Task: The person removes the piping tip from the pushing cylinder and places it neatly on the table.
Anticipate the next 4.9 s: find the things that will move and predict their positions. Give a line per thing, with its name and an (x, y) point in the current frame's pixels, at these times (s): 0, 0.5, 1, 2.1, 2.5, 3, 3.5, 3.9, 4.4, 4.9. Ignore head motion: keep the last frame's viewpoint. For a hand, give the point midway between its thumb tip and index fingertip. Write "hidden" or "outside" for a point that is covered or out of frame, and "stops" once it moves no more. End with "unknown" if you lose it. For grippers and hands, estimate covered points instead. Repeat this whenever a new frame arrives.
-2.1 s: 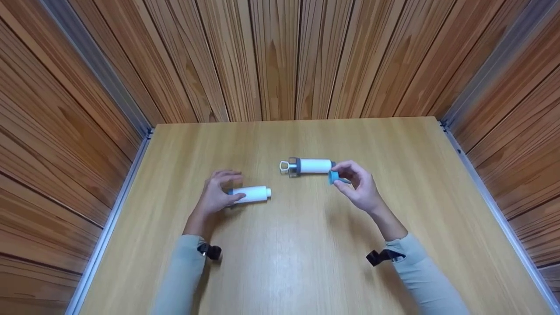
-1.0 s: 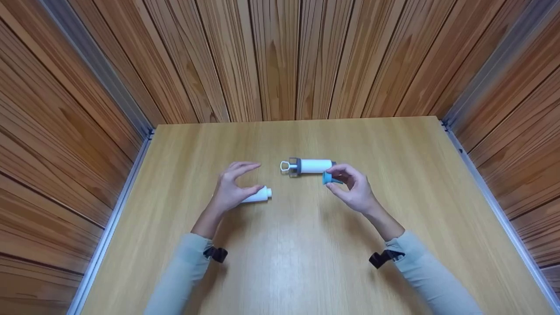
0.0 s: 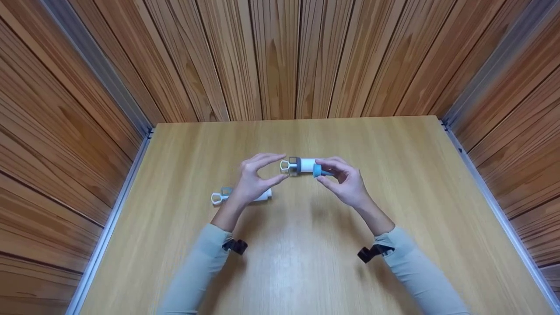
blue ring cap: (317, 170) (313, 169) (310, 168) (309, 172) (305, 170) (303, 171) (304, 172) stops
blue piping tip: (327, 172) (323, 172) (320, 172) (318, 174) (314, 172) (312, 173) (312, 175) (313, 176) (302, 175) (301, 174)
left hand: (290, 166) (299, 168) (307, 170) stops

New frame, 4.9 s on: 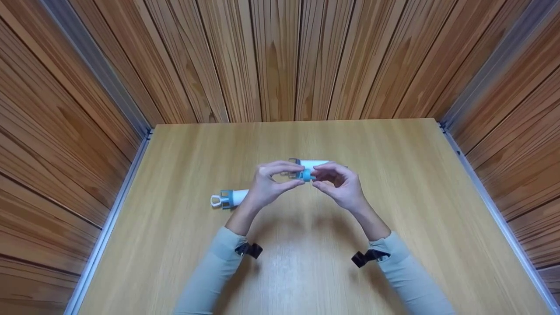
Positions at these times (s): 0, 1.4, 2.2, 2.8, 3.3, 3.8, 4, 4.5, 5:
blue ring cap: (307, 175) (309, 174) (320, 173) (333, 172) (342, 166) (348, 167) (350, 171) (354, 175) (355, 184)
blue piping tip: (301, 176) (303, 176) (306, 176) (306, 175) (311, 167) (318, 166) (320, 170) (319, 178) (319, 184)
left hand: (308, 175) (306, 177) (305, 177) (304, 176) (309, 168) (317, 167) (319, 170) (320, 179) (319, 185)
right hand: (319, 177) (316, 176) (327, 175) (340, 175) (349, 169) (355, 170) (357, 173) (360, 177) (361, 185)

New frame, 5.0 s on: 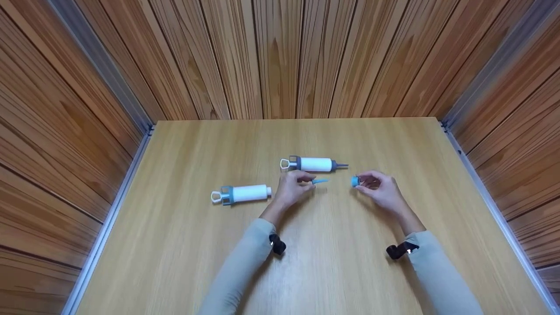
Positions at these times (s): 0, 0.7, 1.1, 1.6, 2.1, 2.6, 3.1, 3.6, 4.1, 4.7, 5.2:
left hand: (319, 183) (317, 189) (317, 190) (317, 190) (317, 190) (316, 180) (313, 167) (310, 160) (312, 163) (309, 166) (309, 168)

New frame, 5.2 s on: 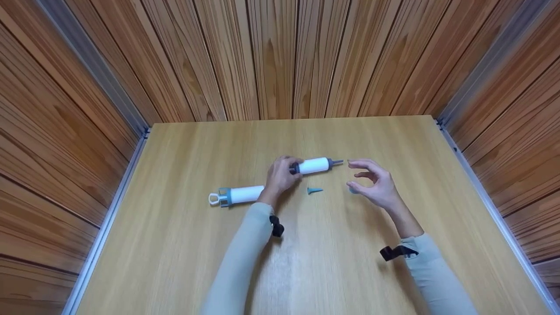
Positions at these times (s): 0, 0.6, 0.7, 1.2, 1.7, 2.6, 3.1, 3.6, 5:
white piping syringe with gray ends: (311, 165) (311, 163) (310, 162) (306, 160) (302, 161) (291, 162) (285, 165) (283, 167) (299, 169)
left hand: (306, 168) (306, 167) (306, 166) (300, 162) (296, 163) (284, 166) (278, 168) (275, 170) (288, 173)
right hand: (354, 174) (357, 171) (358, 169) (358, 160) (356, 157) (347, 160) (345, 161) (337, 167) (330, 173)

